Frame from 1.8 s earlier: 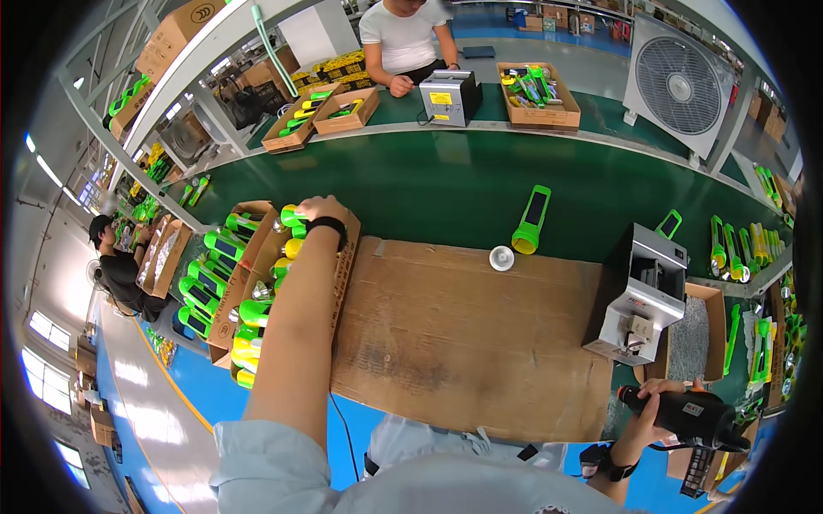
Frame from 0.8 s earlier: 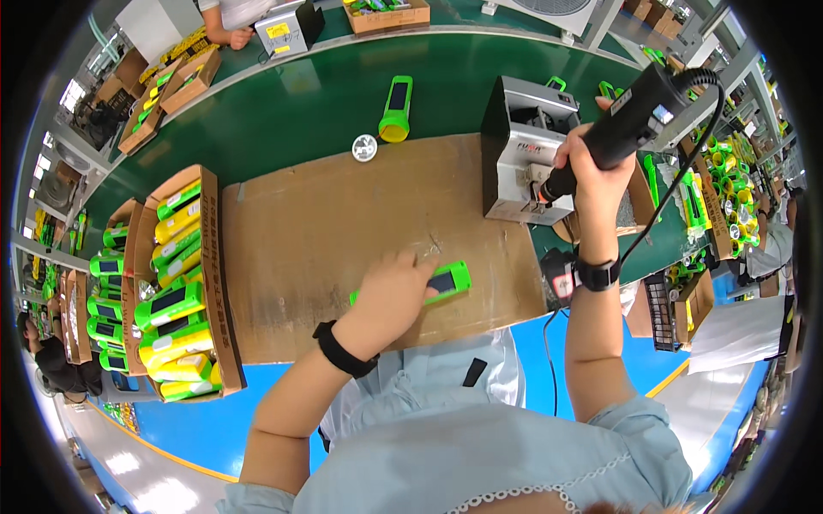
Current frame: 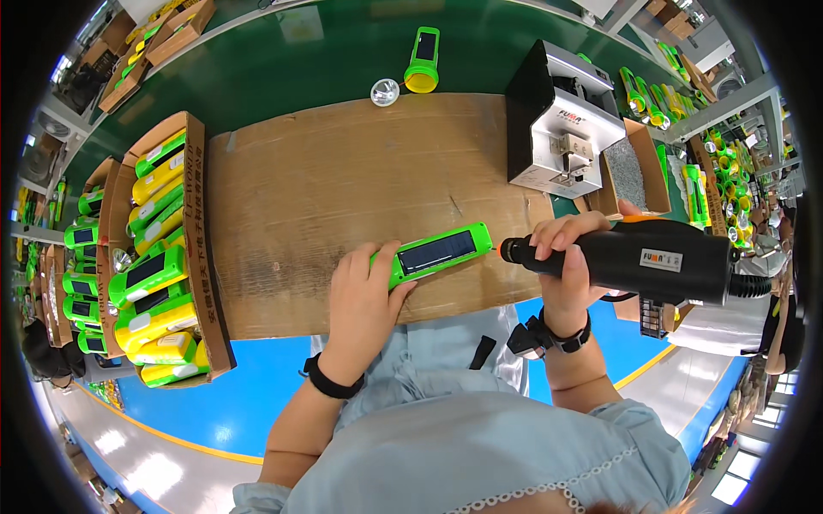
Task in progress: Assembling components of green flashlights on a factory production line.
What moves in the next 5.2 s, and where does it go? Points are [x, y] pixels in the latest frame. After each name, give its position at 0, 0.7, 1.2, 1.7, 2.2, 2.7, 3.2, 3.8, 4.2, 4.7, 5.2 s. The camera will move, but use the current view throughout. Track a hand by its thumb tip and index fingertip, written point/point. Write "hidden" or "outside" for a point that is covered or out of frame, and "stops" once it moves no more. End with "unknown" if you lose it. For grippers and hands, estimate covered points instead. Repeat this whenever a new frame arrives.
black electric screwdriver: [630, 261] [604, 233] [617, 245] [663, 264] [681, 149] [646, 224] [632, 220] [625, 221] [622, 225] [594, 202] [677, 237]
green and yellow solar flashlight: [431, 256] [429, 258] [445, 262] [452, 254] [430, 265] stops
left hand: [407, 282]/[395, 246] [415, 286]/[400, 246] [420, 290]/[411, 252] [425, 288]/[419, 247] [401, 292]/[393, 251] stops
right hand: [562, 245]/[622, 197] [540, 230]/[582, 185] [545, 248]/[592, 180] [591, 248]/[651, 186] [628, 129]/[672, 110] [580, 210]/[644, 165] [551, 209]/[614, 158] [543, 212]/[606, 157] [540, 221]/[598, 160] [507, 217]/[542, 164] [641, 226]/[690, 172]

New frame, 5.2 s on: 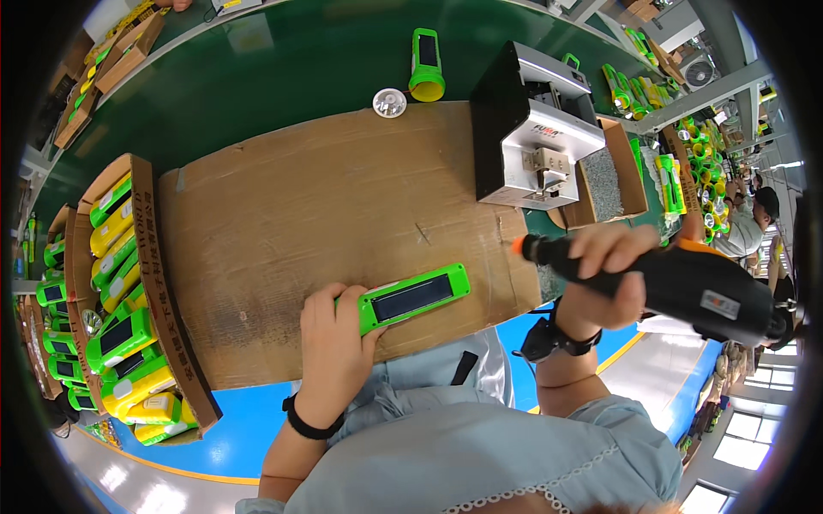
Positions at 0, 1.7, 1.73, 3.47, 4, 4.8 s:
black electric screwdriver: [669, 280] [491, 342] [485, 341] [560, 410] [516, 395] [499, 328]
green and yellow solar flashlight: [405, 299] [337, 330] [336, 331] [389, 326] [368, 332] [367, 334]
left hand: [378, 328]/[364, 293] [367, 330]/[363, 290] [367, 329]/[362, 289] [367, 329]/[362, 291] [366, 326]/[360, 289] [359, 326]/[360, 288]
right hand: [632, 274]/[686, 204] [383, 353]/[429, 262] [371, 348]/[413, 263] [461, 410]/[566, 329] [422, 388]/[504, 316] [388, 347]/[397, 340]

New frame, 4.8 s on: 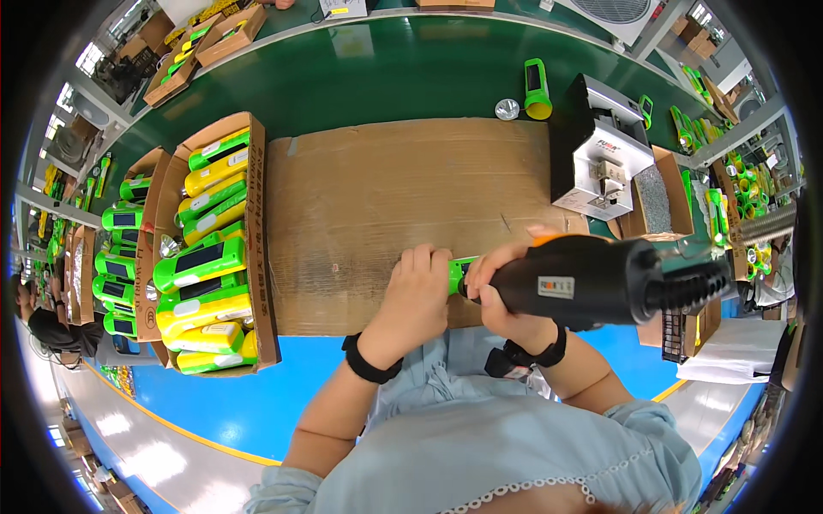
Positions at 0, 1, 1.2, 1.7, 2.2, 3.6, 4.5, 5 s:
black electric screwdriver: [566, 280] [694, 273] [694, 261] [693, 270] [709, 223] [677, 247] [665, 286] [679, 292]
green and yellow solar flashlight: [462, 274] [549, 59] [550, 74] stops
green and yellow solar flashlight: [199, 263] [199, 263] [199, 263] [199, 263] [199, 263] [474, 275] [491, 276] [492, 268]
left hand: [438, 295]/[446, 258] [535, 120]/[539, 109] [538, 133]/[548, 99] [543, 148]/[547, 104] [433, 277]/[436, 249] [477, 295]/[496, 276] [504, 295]/[512, 275] [507, 283]/[516, 258]
right hand: [474, 291]/[485, 283] [650, 244]/[694, 230] [654, 237]/[698, 224] [656, 246]/[697, 227] [685, 202]/[688, 197] [630, 239]/[673, 191] [607, 278]/[656, 233] [643, 284]/[687, 236]

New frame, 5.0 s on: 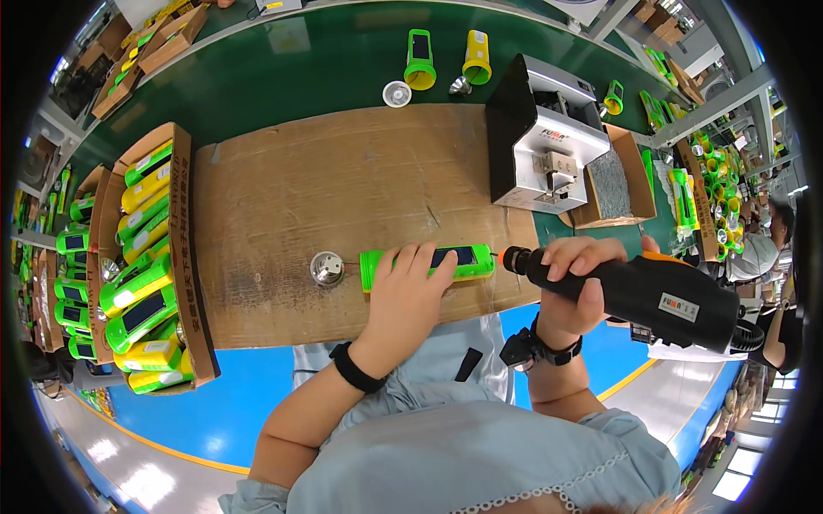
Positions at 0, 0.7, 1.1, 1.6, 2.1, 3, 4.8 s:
black electric screwdriver: [639, 293] [625, 286] [627, 274] [567, 271] [665, 228] [623, 234] [669, 176]
left hand: [443, 282]/[450, 255] [446, 277]/[445, 256] [449, 291]/[448, 264] [438, 303]/[448, 276] [445, 290]/[448, 256] [472, 291]/[471, 254] unknown
right hand: [592, 286]/[649, 226] [580, 277]/[638, 221] [568, 276]/[621, 214] [499, 277]/[531, 240] [608, 217]/[656, 175] [558, 231]/[607, 181] [639, 153]/[673, 138]

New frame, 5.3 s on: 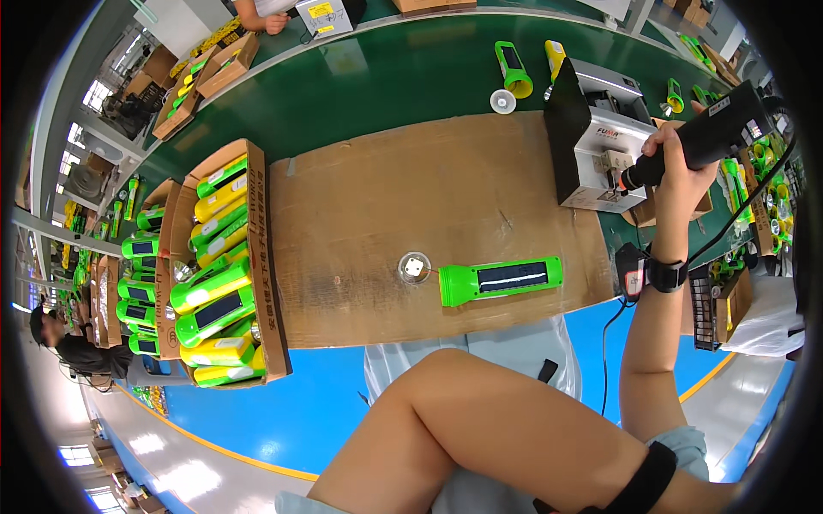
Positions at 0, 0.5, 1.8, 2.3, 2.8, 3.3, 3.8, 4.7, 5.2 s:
black electric screwdriver: [701, 139] [692, 236] [564, 213] [689, 228] [700, 131] [657, 266] [610, 313] [592, 293] [706, 272]
green and yellow solar flashlight: [502, 279] [502, 279] [479, 286] [498, 282] [505, 283] [505, 275] [502, 275] [498, 277] [505, 268]
right hand: [666, 128]/[687, 103] [647, 239]/[676, 163] [471, 253]/[495, 195] [624, 225]/[683, 138] [664, 129]/[687, 92] [601, 283]/[646, 189] [536, 324]/[609, 228] [496, 305]/[531, 241] [650, 279]/[698, 189]

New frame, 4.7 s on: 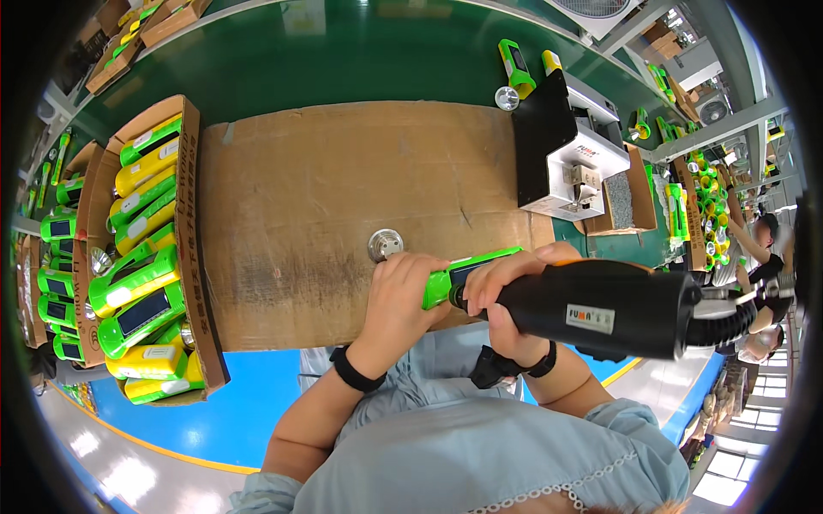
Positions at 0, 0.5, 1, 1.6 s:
black electric screwdriver: [585, 308] [680, 297] [635, 279] [630, 251]
green and yellow solar flashlight: [463, 276] [477, 269] [442, 97] [473, 42]
left hand: [439, 302]/[443, 266] [427, 303]/[426, 258] [428, 147]/[400, 122] [231, 300]/[217, 273]
right hand: [480, 313]/[530, 252] [642, 301]/[677, 224] [584, 256]/[630, 230] [583, 228]/[627, 207]

